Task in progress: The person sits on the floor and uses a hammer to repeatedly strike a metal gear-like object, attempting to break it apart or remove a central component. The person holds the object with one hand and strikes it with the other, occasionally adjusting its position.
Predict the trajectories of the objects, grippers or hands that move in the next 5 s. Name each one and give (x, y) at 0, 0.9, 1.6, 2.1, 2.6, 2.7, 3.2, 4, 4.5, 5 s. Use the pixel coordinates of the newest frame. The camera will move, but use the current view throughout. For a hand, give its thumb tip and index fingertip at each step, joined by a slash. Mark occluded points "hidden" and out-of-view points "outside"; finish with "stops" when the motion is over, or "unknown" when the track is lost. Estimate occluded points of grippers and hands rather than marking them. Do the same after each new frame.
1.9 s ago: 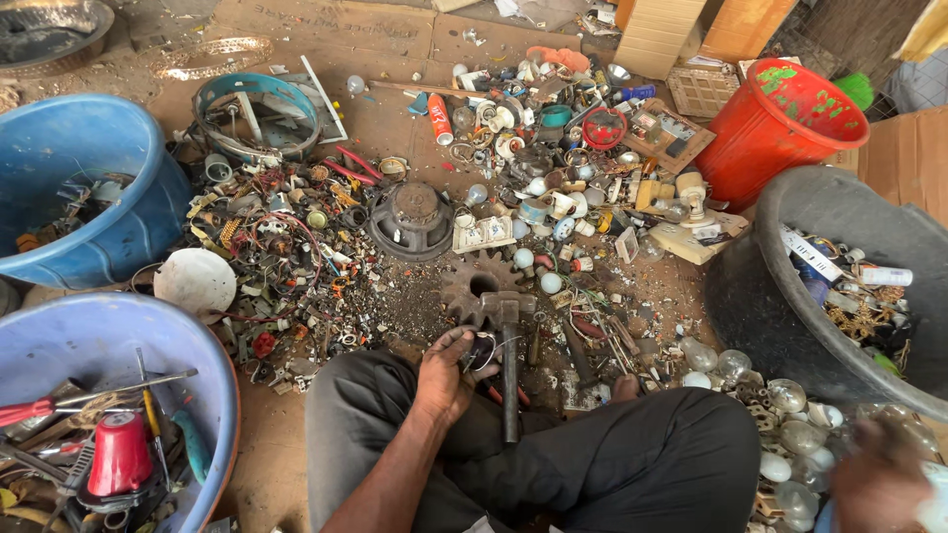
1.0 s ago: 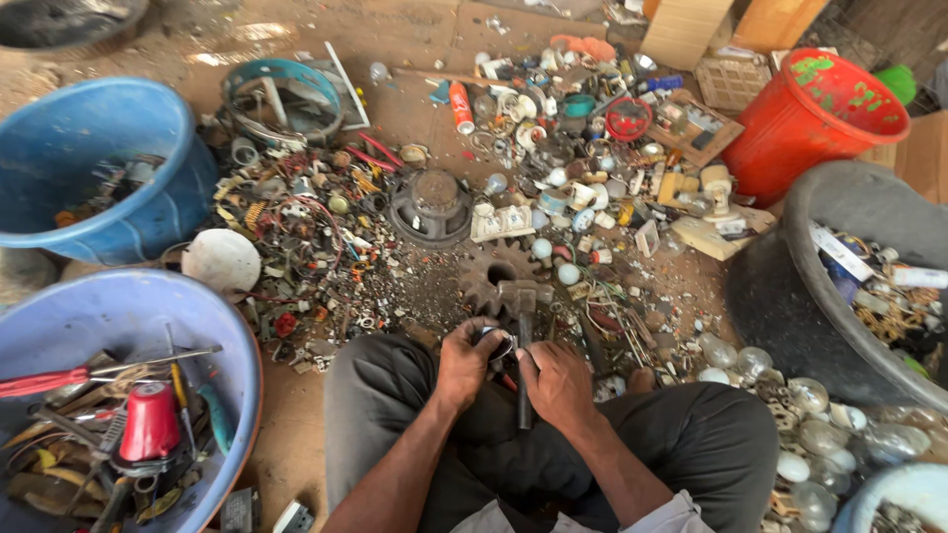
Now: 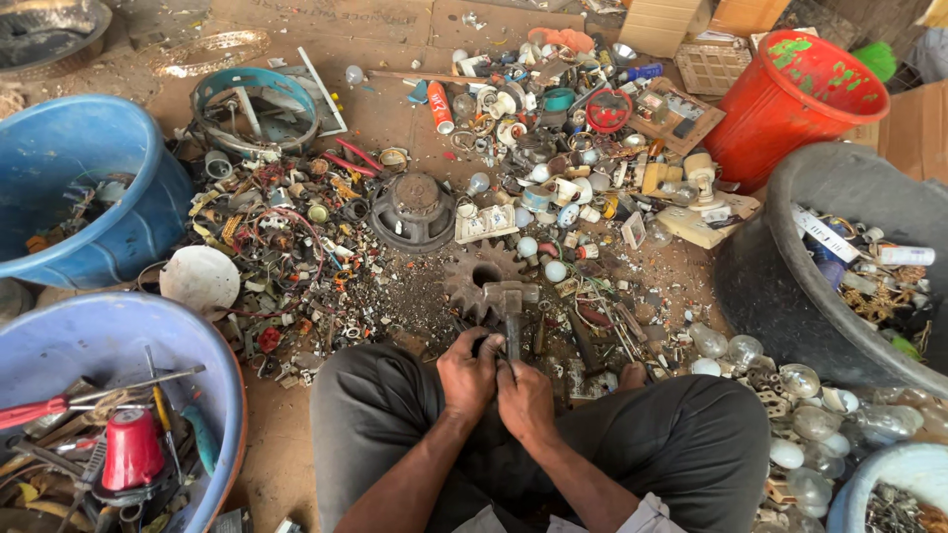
thin metal wire ring: (493, 346) (493, 350) (494, 350) (475, 345) (476, 349) (477, 347) (478, 347) (484, 342) (516, 361) (522, 382)
dark round plastic cap: (487, 346) (490, 354) (490, 352) (469, 347) (472, 354) (473, 353) (476, 352) (480, 345) (511, 364) (526, 386)
left hand: (496, 337)/(484, 334) (499, 339)/(498, 348) (500, 336)/(488, 336) (483, 327)/(486, 334) (475, 323)/(481, 337) (477, 325)/(482, 338) (479, 326)/(482, 339) (492, 335)/(499, 333) (514, 356)/(513, 349) (528, 376)/(533, 374)
right hand: (502, 363)/(504, 375) (521, 368)/(515, 355) (505, 377)/(503, 367) (525, 377)/(520, 376) (504, 367)/(496, 364) (503, 367)/(494, 363) (505, 366)/(494, 364) (874, 438)/(873, 438) (535, 358)/(536, 351) (553, 367)/(549, 372)

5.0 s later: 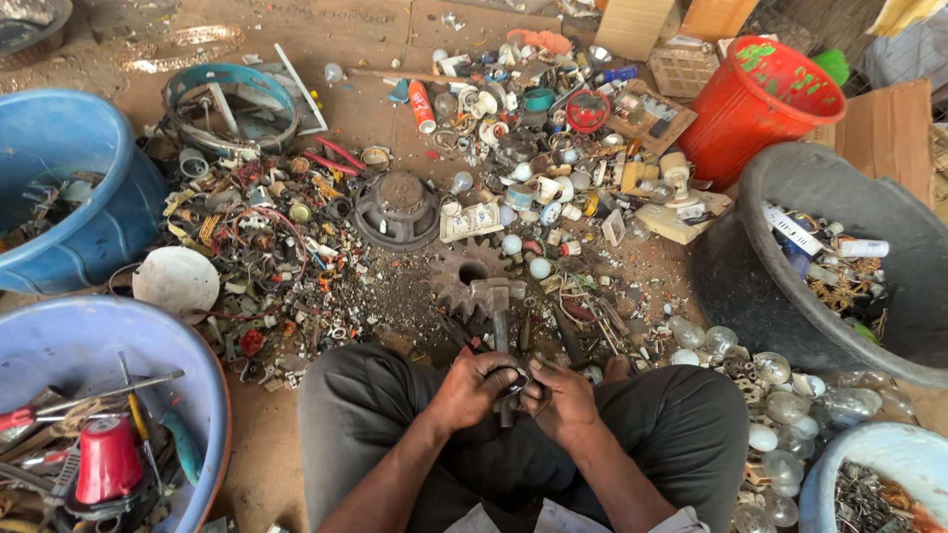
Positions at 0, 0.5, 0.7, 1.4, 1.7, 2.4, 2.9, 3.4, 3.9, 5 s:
metal hammer: (501, 332) (501, 332) (501, 332) (501, 332) (501, 332) (501, 332) (501, 332) (489, 327) (488, 275) (468, 291)
thin metal wire ring: (508, 378) (504, 367) (497, 358) (494, 333) (496, 344) (477, 330) (472, 316) (439, 308) stops
dark round plastic cap: (511, 382) (501, 370) (490, 357) (389, 293) (355, 270) stops
left hand: (514, 371)/(519, 369) (504, 366)/(507, 358) (492, 358)/(488, 342) (482, 336)/(486, 330) (485, 343)/(492, 342) (467, 334)/(467, 331) (464, 319)/(462, 325) (431, 298)/(434, 311) (433, 299)/(434, 314) (437, 299)/(443, 315)
right hand: (538, 362)/(534, 367) (529, 361)/(523, 365) (521, 363)/(516, 367) (525, 341)/(518, 345) (516, 350)/(505, 357) (492, 330)/(491, 320) (483, 316)/(484, 308) (487, 332)/(485, 342) (489, 319)/(504, 297) (477, 332)/(489, 308)

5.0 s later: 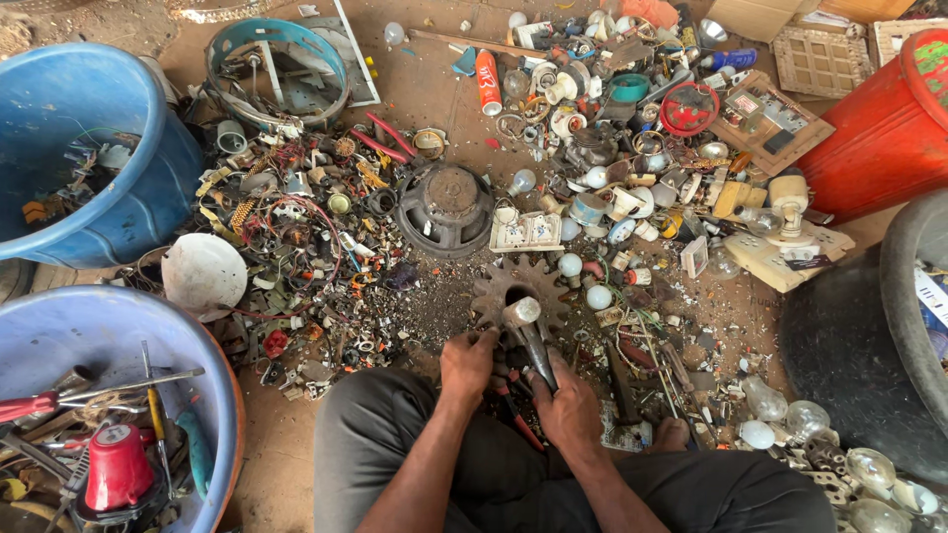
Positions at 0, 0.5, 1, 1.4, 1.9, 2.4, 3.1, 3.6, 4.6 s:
metal hammer: (530, 338) (545, 336) (578, 337) (541, 323) (540, 330) (540, 329) (568, 323) (561, 414) (570, 411)
thin metal wire ring: (495, 335) (497, 342) hidden hidden hidden hidden hidden (475, 327) (468, 298)
left hand: (491, 330)/(495, 345) (495, 343)/(493, 352) (496, 353)/(496, 355) (506, 356)/(497, 361) (498, 345)/(494, 355) (501, 346)/(499, 358) (492, 340)/(491, 353) (476, 324)/(477, 330) (457, 308)/(471, 317)
right hand: (532, 376)/(550, 348) (537, 376)/(561, 346) (559, 373)/(589, 336) (540, 367)/(559, 329) (539, 371)/(559, 336) (541, 375)/(558, 336) (557, 369)/(568, 343) (549, 428)/(565, 427) (550, 317)/(551, 324)

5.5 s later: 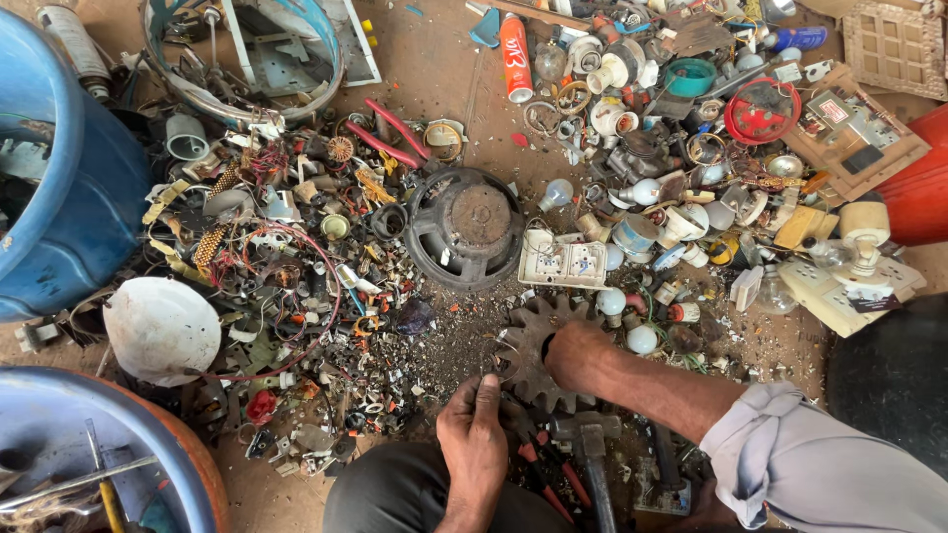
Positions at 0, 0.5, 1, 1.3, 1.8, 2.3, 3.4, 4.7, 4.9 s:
thin metal wire ring: (499, 363) (501, 361) (502, 362) (503, 364) (507, 362) (507, 365) hidden (551, 449) (554, 449)
left hand: (489, 380)/(505, 386) (490, 378)/(505, 390) (494, 380)/(511, 389) (492, 380)/(508, 388) (495, 379)/(511, 393) (493, 380)/(511, 384) (544, 427)/(551, 428) (554, 452)/(561, 456) (555, 454)/(562, 457)
right hand: (591, 365)/(593, 364) (591, 370)/(593, 371) (577, 361)/(570, 356) (591, 384)/(588, 386) (580, 376)/(586, 379) (590, 364)/(591, 380) outside outside outside

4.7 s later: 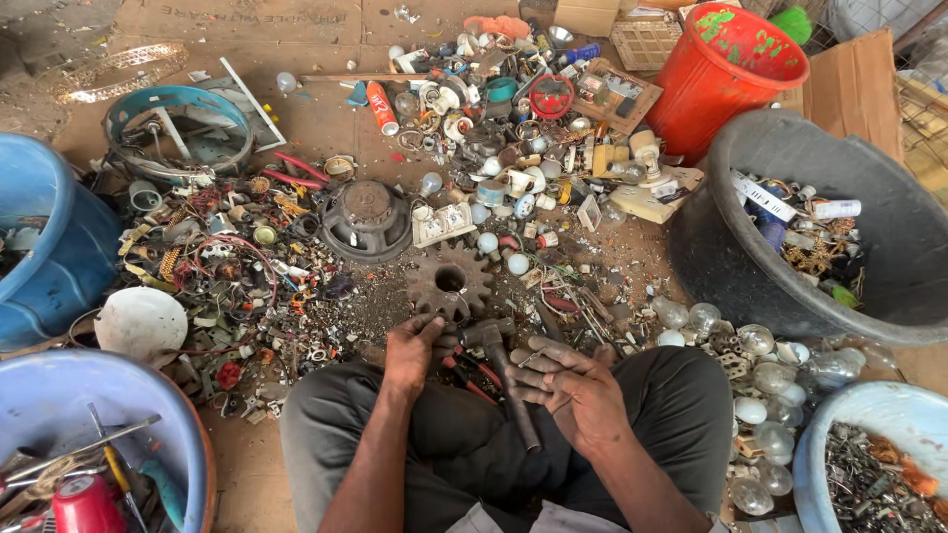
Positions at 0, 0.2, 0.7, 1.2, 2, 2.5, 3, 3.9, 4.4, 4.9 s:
metal hammer: (504, 370) (504, 370) (504, 370) (504, 370) (504, 370) (504, 370) (504, 370) (504, 370) (504, 368) (465, 305)
left hand: (440, 318)/(449, 324) (440, 318)/(449, 322) (442, 318)/(450, 324) (443, 317)/(450, 323) (435, 320)/(441, 322) (430, 316)/(436, 314) (437, 318)/(443, 318) (425, 320)/(429, 319) (419, 313)/(422, 319) (423, 315)/(421, 319)
right hand: (608, 348)/(535, 346) (603, 345)/(537, 344) (581, 354)/(543, 346) (572, 353)/(543, 350) (846, 414)/(837, 402) (607, 347)/(623, 324) (534, 335)/(545, 302) unknown

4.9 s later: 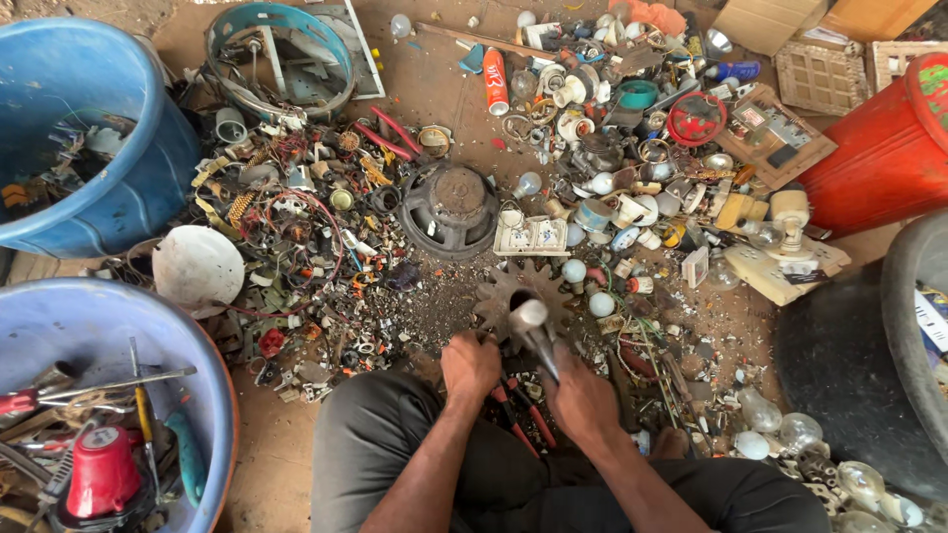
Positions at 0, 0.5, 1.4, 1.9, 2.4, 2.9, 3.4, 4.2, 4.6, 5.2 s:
metal hammer: (539, 338) (537, 336) (597, 360) (565, 332) (567, 380) (576, 405) stops
thin metal wire ring: hidden hidden hidden hidden (468, 313) (481, 311) (483, 313) (542, 377) (575, 396) (534, 375)
left hand: (490, 334)/(485, 335) (488, 336)/(489, 337) (486, 337)/(484, 340) (482, 335)/(478, 340) (472, 318)/(478, 328) (479, 316)/(489, 326) (484, 320)/(493, 321) (540, 376)/(554, 370) (557, 414)/(571, 409) (521, 369)/(524, 367)
right hand: (546, 366)/(558, 335) (543, 362)/(557, 331) (561, 367)/(580, 343) (549, 364)/(580, 324) (550, 380)/(558, 388) (530, 339)/(530, 326) (538, 345)/(542, 337) outside (605, 416)/(605, 386) (555, 385)/(555, 366)

